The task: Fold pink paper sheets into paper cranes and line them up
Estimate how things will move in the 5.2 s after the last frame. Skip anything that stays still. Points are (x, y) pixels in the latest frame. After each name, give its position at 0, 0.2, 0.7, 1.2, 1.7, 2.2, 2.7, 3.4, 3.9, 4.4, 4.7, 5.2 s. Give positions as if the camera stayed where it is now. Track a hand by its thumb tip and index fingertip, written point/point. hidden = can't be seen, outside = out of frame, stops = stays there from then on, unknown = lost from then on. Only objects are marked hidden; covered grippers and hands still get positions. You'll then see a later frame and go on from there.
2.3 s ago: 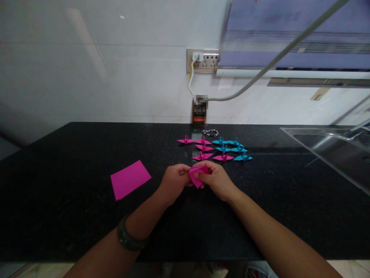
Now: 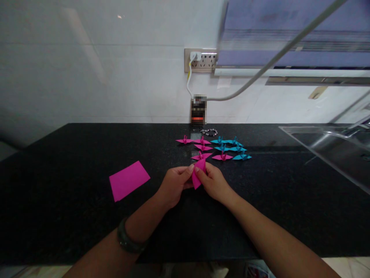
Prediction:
partly folded pink paper: (198, 174) (197, 175) (196, 175) (196, 176) (196, 171) (195, 170) (191, 173) (194, 169) (194, 168) (191, 171) (191, 173) (192, 175)
left hand: (194, 166)/(200, 173) (196, 169)/(201, 172) (197, 170)/(198, 171) (196, 171)/(197, 171) (197, 171)/(198, 166) (194, 173)/(197, 165) (188, 172)/(191, 170) (190, 168)/(190, 165) (183, 160)/(189, 159) (191, 165)/(196, 167) (190, 167)/(196, 165) (191, 168)/(195, 169)
right hand: (197, 169)/(195, 174) (197, 169)/(195, 174) (202, 165)/(198, 168) (203, 165)/(199, 169) (202, 162)/(202, 164) (200, 166)/(195, 163) (197, 170)/(189, 165) (200, 165)/(194, 162) (200, 165)/(197, 164) (196, 170)/(196, 167) stops

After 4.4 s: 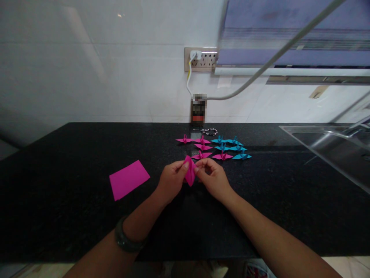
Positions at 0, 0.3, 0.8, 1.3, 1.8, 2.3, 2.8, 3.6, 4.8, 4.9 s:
left hand: (191, 165)/(196, 166) (190, 166)/(196, 165) (190, 167)/(195, 168) (192, 168)/(197, 165) (195, 172)/(196, 163) (187, 165)/(186, 157) (187, 165)/(186, 158) (187, 166)/(186, 158) (195, 173)/(193, 166) (196, 175)/(195, 169)
right hand: (195, 169)/(196, 167) (196, 167)/(194, 167) (196, 168)/(194, 168) (196, 166)/(196, 168) (197, 166)/(197, 168) (192, 171)/(192, 178) (191, 175)/(189, 179) (191, 174)/(190, 180) (196, 168)/(194, 168) (196, 168)/(194, 169)

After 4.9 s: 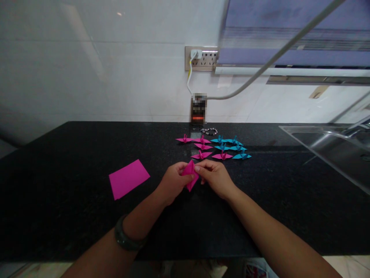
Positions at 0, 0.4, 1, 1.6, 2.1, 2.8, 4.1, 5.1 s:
partly folded pink paper: (190, 175) (190, 174) (189, 172) (190, 171) (190, 171) (189, 165) (192, 170) (189, 165)
left hand: (197, 174)/(195, 169) (197, 175)/(199, 176) (192, 177)/(197, 178) (200, 177)/(197, 177) (199, 176)/(197, 171) (194, 169)/(193, 161) (194, 173)/(195, 163) (189, 165)/(186, 159)
right hand: (196, 167)/(194, 169) (195, 168)/(193, 168) (194, 173)/(194, 172) (195, 171)/(197, 171) (197, 167)/(199, 171) (194, 169)/(196, 171) (204, 159)/(205, 165) (197, 168)/(200, 173)

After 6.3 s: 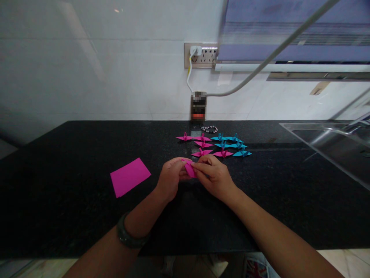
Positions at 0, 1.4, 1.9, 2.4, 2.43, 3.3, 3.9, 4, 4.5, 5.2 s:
partly folded pink paper: (191, 169) (200, 167) (198, 167) (196, 168) (196, 168) (196, 167) (196, 167) (196, 168) (198, 170) (200, 164)
left hand: (188, 162)/(193, 163) (198, 168)/(201, 164) (195, 163)/(199, 165) (194, 164)/(197, 167) (194, 164)/(197, 167) (196, 163)/(196, 168) (195, 164)/(196, 168) (195, 164)/(196, 169) (196, 165)/(197, 171) (197, 165)/(199, 168)
right hand: (198, 171)/(190, 165) (200, 165)/(200, 163) (201, 162)/(199, 161) (200, 162)/(197, 164) (200, 162)/(197, 163) (204, 158)/(200, 162) (204, 158)/(199, 164) (198, 163)/(197, 165) (198, 162)/(197, 167) (202, 159)/(202, 161)

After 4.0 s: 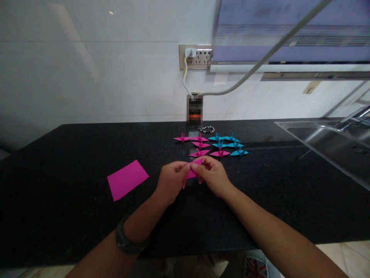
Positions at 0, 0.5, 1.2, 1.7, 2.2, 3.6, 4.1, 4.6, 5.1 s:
partly folded pink paper: (194, 168) (195, 170) (198, 164) (201, 167) (200, 165) (190, 164) (191, 163) stops
left hand: (193, 165)/(194, 169) (194, 166)/(195, 171) (194, 166)/(196, 168) (196, 168)/(197, 173) (197, 168)/(200, 171) (188, 159)/(195, 164) (195, 168)/(199, 161) (190, 163)/(192, 160) (189, 160)/(195, 162)
right hand: (195, 164)/(195, 166) (196, 162)/(195, 167) (199, 159)/(199, 161) (197, 162)/(197, 167) (202, 156)/(202, 168) (198, 171)/(191, 169) (199, 165)/(196, 154) (202, 164)/(199, 154) (199, 163)/(196, 159)

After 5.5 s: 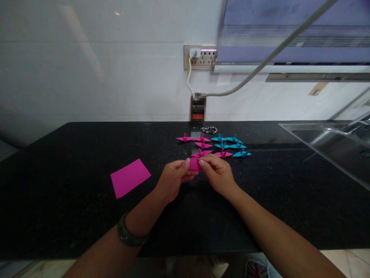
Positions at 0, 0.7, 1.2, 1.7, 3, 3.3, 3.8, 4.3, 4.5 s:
left hand: (191, 160)/(197, 165) (191, 160)/(197, 165) (193, 162)/(197, 165) (198, 169)/(199, 166) (191, 165)/(195, 167) stops
right hand: (202, 163)/(197, 164) (202, 163)/(197, 164) (204, 164)/(200, 161) (201, 164)/(199, 165) (198, 172)/(190, 168) (198, 172)/(189, 165) (195, 176)/(188, 172) (196, 166)/(199, 161) (198, 164)/(198, 166)

